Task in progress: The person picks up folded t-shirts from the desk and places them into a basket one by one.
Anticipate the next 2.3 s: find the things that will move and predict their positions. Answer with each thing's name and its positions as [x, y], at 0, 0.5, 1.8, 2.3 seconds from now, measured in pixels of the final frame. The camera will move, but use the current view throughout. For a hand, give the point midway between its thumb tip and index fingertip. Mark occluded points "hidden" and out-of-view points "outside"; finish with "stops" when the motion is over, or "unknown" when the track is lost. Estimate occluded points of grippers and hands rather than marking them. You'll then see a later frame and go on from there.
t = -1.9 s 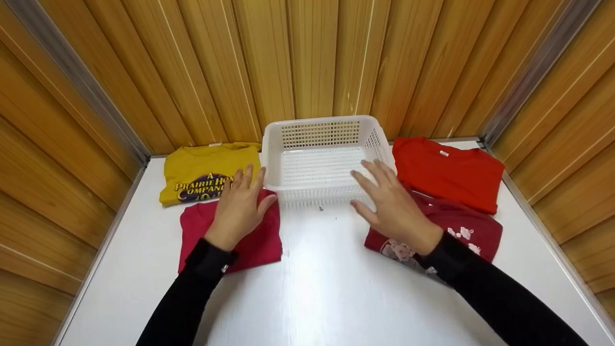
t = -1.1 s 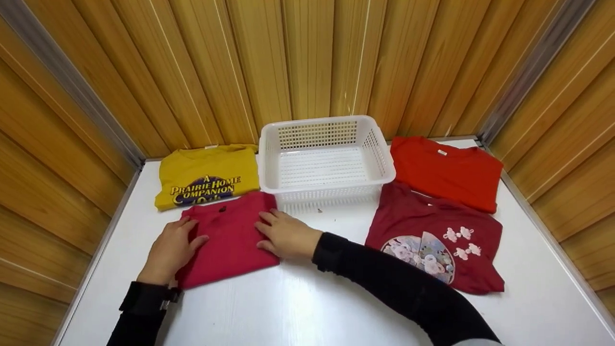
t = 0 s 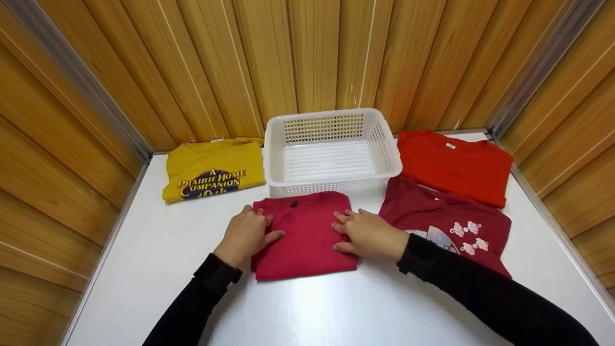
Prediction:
pink folded t-shirt: [304, 236] [317, 235] [318, 234] [323, 212]
left hand: [281, 234] [289, 224] [279, 207] [283, 192]
right hand: [339, 241] [350, 220] [353, 206] [369, 185]

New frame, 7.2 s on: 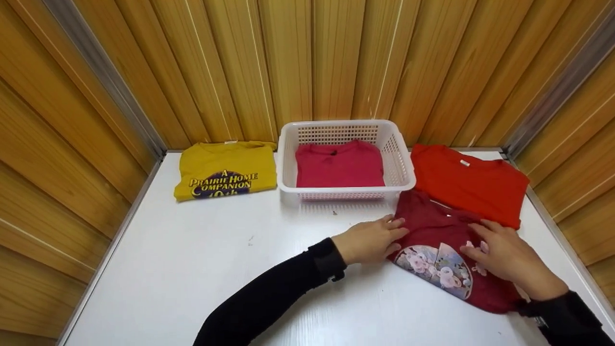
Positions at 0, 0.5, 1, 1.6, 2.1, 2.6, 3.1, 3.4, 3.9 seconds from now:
maroon floral-print t-shirt: [450, 248] [446, 254] [403, 256] [349, 246] [353, 242] [352, 246] [352, 246] [351, 247] [352, 242]
left hand: [407, 245] [396, 266] [355, 281] [317, 261] [321, 227] [307, 218] [312, 218] [312, 219] [311, 210]
right hand: [467, 243] [462, 257] [420, 256] [368, 239] [388, 229] [396, 215] [390, 213] [391, 216] [405, 207]

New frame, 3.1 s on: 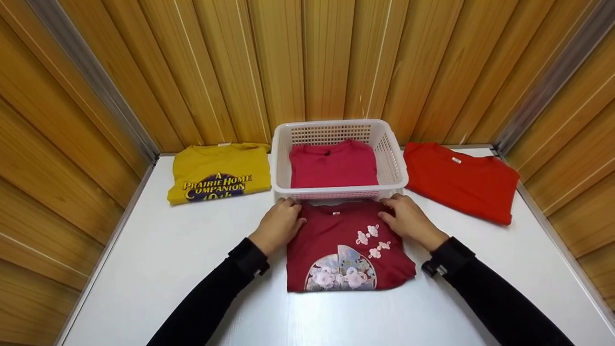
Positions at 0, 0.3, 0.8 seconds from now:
right hand: [384, 211] [385, 214] [398, 205]

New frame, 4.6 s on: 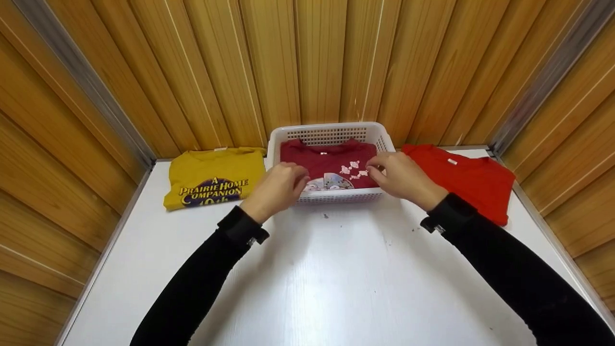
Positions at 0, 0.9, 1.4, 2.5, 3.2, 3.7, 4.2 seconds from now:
bright red folded t-shirt: [460, 182] [454, 181] [451, 189] [435, 219] [407, 241] [359, 243] [347, 242]
left hand: [313, 182] [331, 235] [349, 240] [391, 243] [359, 273] [327, 270] [318, 242]
right hand: [371, 173] [466, 186] [466, 200] [454, 233] [427, 249] [379, 249] [373, 237]

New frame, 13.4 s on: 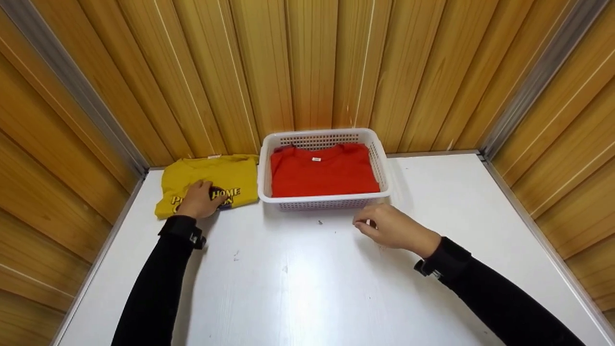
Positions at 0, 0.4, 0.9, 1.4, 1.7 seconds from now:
yellow printed t-shirt: [209, 185] [204, 192] [202, 219] [208, 227] [209, 227]
left hand: [223, 191] [218, 203] [218, 233] [222, 240] [203, 225]
right hand: [360, 230] [355, 238] [328, 250] [261, 238] [249, 234]

